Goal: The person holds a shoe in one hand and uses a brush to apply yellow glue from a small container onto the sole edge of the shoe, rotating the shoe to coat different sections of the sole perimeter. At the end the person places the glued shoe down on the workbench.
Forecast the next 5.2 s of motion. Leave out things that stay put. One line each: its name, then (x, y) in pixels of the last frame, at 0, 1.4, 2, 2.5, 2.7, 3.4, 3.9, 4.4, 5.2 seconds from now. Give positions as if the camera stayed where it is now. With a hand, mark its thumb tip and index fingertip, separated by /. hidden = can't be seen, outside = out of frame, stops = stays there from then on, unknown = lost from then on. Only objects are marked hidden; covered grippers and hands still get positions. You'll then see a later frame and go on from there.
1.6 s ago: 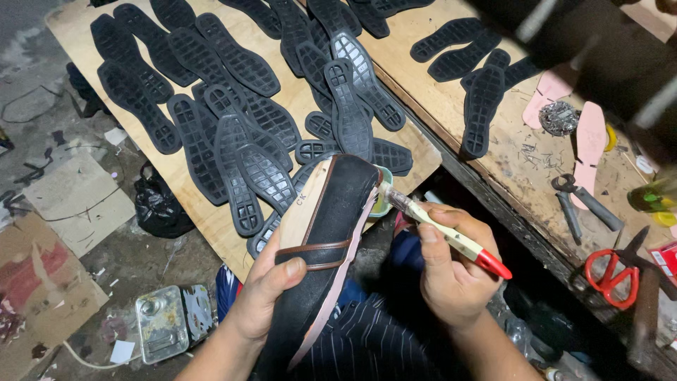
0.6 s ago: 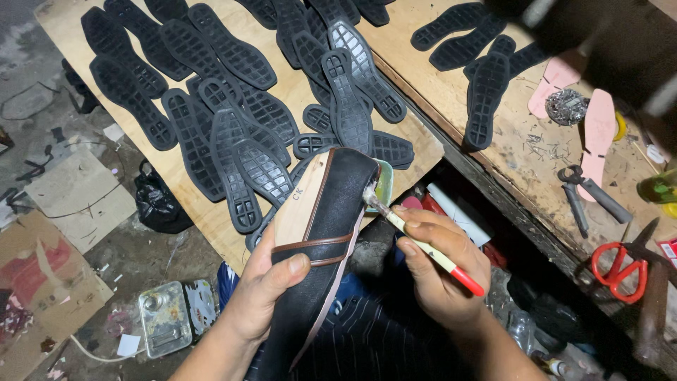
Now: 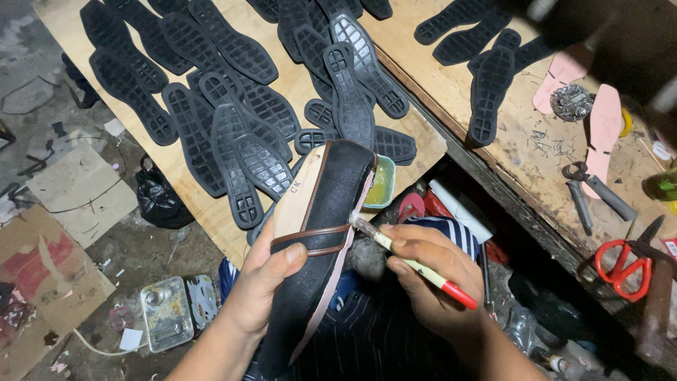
black shoe with brown strap on a last: (318, 241) (318, 239) (317, 231) stops
cream glue brush with red tip: (413, 262) (422, 251) (403, 279) (413, 260) (409, 264) (415, 257) (403, 265) (415, 254) (399, 267)
left hand: (299, 248)/(314, 197) (301, 249)/(312, 196) (298, 238)/(313, 195) (301, 240)/(314, 192) (300, 235)/(314, 193) (306, 231)/(316, 193) (303, 226)/(317, 192) (306, 230)/(313, 195) (301, 224)/(320, 200)
right hand: (391, 260)/(402, 245) (404, 254)/(408, 239) (382, 274)/(391, 261) (394, 260)/(401, 245) (390, 264)/(397, 249) (396, 257)/(404, 242) (382, 262)/(390, 247) (393, 257)/(399, 242) (378, 265)/(387, 251)

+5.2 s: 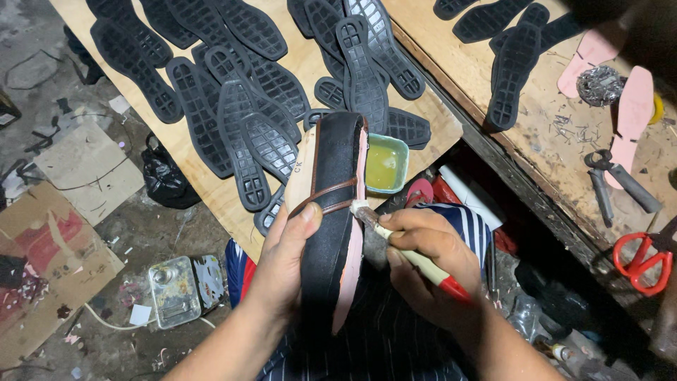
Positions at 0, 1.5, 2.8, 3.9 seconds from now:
black shoe with brown strap on a last: (330, 213) (297, 208) (316, 192) (326, 193)
cream glue brush with red tip: (413, 255) (405, 154) (420, 253) (430, 237)
left hand: (311, 208)/(331, 184) (267, 209)/(291, 182) (299, 205)/(306, 155) (319, 228)/(306, 154)
right hand: (390, 252)/(401, 239) (395, 160)/(401, 149) (389, 262)/(390, 243) (395, 234)/(398, 217)

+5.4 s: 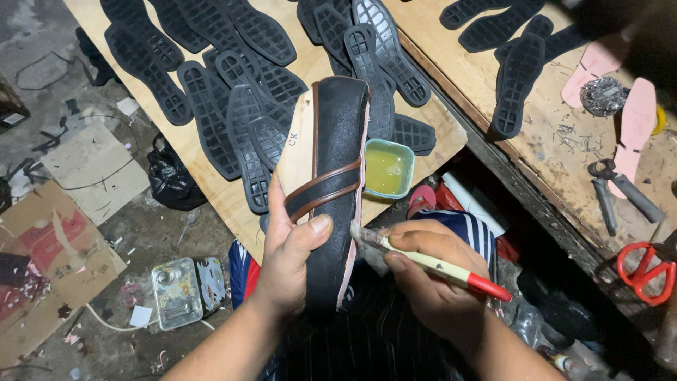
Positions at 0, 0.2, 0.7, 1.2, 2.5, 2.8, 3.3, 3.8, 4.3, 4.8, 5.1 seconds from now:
cream glue brush with red tip: (428, 262) (443, 236) (431, 246) (416, 280) (435, 279) (432, 242) (428, 255) (424, 304) (431, 256) (428, 267) (427, 292)
left hand: (323, 219)/(310, 155) (328, 226)/(313, 155) (329, 216)/(314, 155) (321, 205)/(307, 154) (328, 201)/(313, 158) (332, 208)/(318, 159) (332, 204)/(312, 150) (323, 198)/(310, 168) (332, 199)/(317, 161) (328, 193)/(310, 158) (327, 190)/(310, 162)
right hand: (391, 255)/(398, 240) (408, 233)/(415, 217) (394, 240)/(399, 224) (379, 270)/(390, 254) (396, 267)/(407, 253) (399, 239)/(403, 222) (390, 249)/(401, 231) (384, 294)/(385, 279) (394, 249)/(401, 233) (387, 262)/(398, 244) (390, 283)/(393, 265)

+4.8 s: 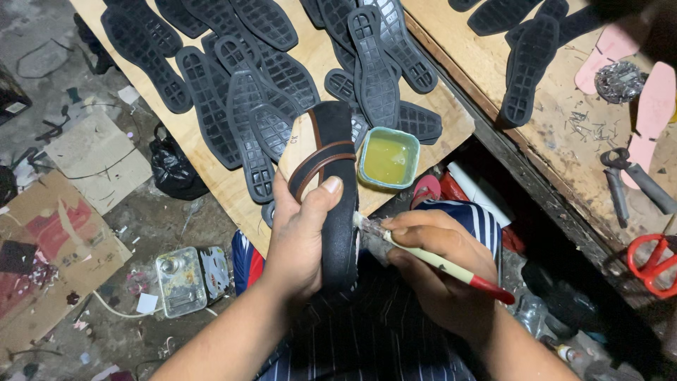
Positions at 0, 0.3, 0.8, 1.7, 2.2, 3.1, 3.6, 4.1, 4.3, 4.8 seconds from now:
black shoe with brown strap on a last: (326, 190) (325, 188) (327, 185) (325, 179) (324, 176) (321, 177) (324, 178) (324, 179) (323, 177) (333, 193)
cream glue brush with red tip: (433, 259) (431, 284) (433, 265) (433, 270) (435, 270) (415, 288) (417, 289) (412, 293) (424, 286) (480, 220)
left hand: (330, 183)/(312, 147) (329, 180)/(312, 150) (328, 168)/(321, 153) (329, 161)/(312, 135) (325, 158)/(311, 142) (320, 157)/(311, 142) (323, 156)/(333, 150) (319, 154)/(336, 163) (316, 158)/(320, 154) (303, 155)/(341, 138)
right hand: (391, 254)/(403, 236) (393, 275)/(397, 256) (396, 256)/(407, 242) (392, 257)/(401, 247) (397, 257)/(404, 245) (388, 278)/(386, 261) (389, 270)/(387, 255) (381, 269)/(377, 257) (393, 285)/(392, 266) (446, 210)/(457, 193)

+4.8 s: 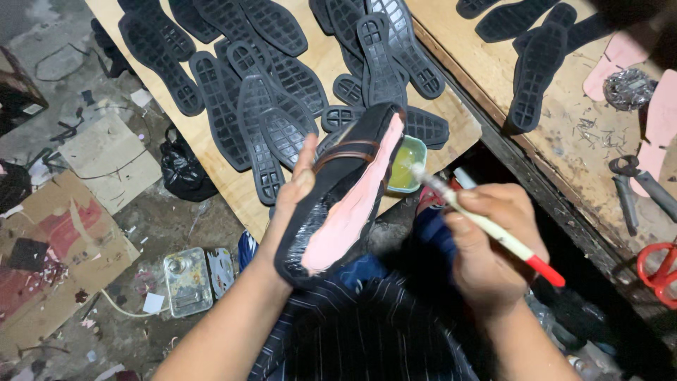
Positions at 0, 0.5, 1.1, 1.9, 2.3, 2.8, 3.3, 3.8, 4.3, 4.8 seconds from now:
black shoe with brown strap on a last: (341, 196) (326, 212) (278, 195) (324, 228) (355, 239) (359, 246) (361, 250) (362, 248) (363, 244) (364, 241)
cream glue brush with red tip: (487, 224) (467, 171) (440, 181) (434, 170) (489, 234) (485, 249) (475, 235) (486, 258) (480, 282) (478, 271)
left hand: (312, 158)/(349, 142) (265, 187)/(355, 206) (305, 239)/(302, 188) (349, 280)/(304, 179) (369, 291)/(346, 185) (374, 292)/(360, 200) (368, 269)/(368, 218) (369, 264)/(367, 211) (369, 269)/(368, 204) (376, 283)/(366, 197)
right hand: (453, 214)/(464, 197) (424, 228)/(474, 146) (407, 242)/(447, 155) (423, 173)/(429, 161) (465, 247)/(474, 222) (459, 250)/(463, 236) (456, 241)/(454, 222) (449, 259)/(454, 240) (435, 275)/(450, 258) (436, 265)/(453, 246)

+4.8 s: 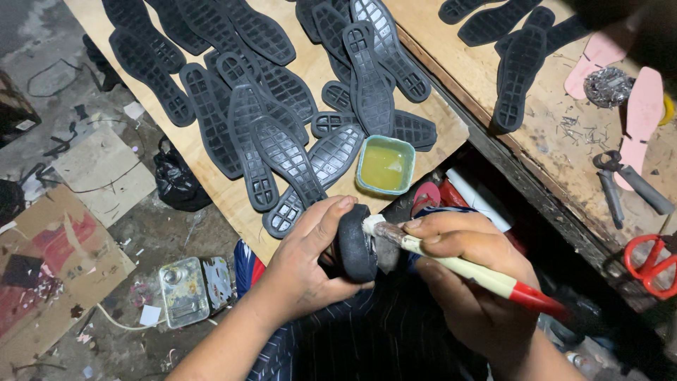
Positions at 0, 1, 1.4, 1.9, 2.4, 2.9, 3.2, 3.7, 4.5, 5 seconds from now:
black shoe with brown strap on a last: (354, 243) (349, 240) (350, 239) (350, 235) (352, 233) (353, 232) (353, 232) (349, 223) stops
cream glue brush with red tip: (463, 268) (461, 278) (451, 267) (445, 270) (447, 266) (442, 261) (436, 262) (440, 264) (434, 249) (437, 254)
left hand: (368, 285)/(354, 200) (367, 290)/(335, 189) (368, 289)/(334, 186) (370, 289)/(334, 181) (373, 289)/(335, 179) (374, 288)/(337, 177) (376, 287)/(336, 176) (372, 278)/(352, 189) (376, 279)/(359, 188) (371, 275)/(358, 200)
right hand: (423, 263)/(438, 244) (419, 262)/(430, 255) (411, 258)/(425, 244) (409, 256)/(420, 246) (409, 251)/(424, 240) (407, 251)/(418, 238) (405, 252)/(413, 239) (408, 257)/(410, 248) (403, 245)/(412, 230) (407, 250)/(415, 238)

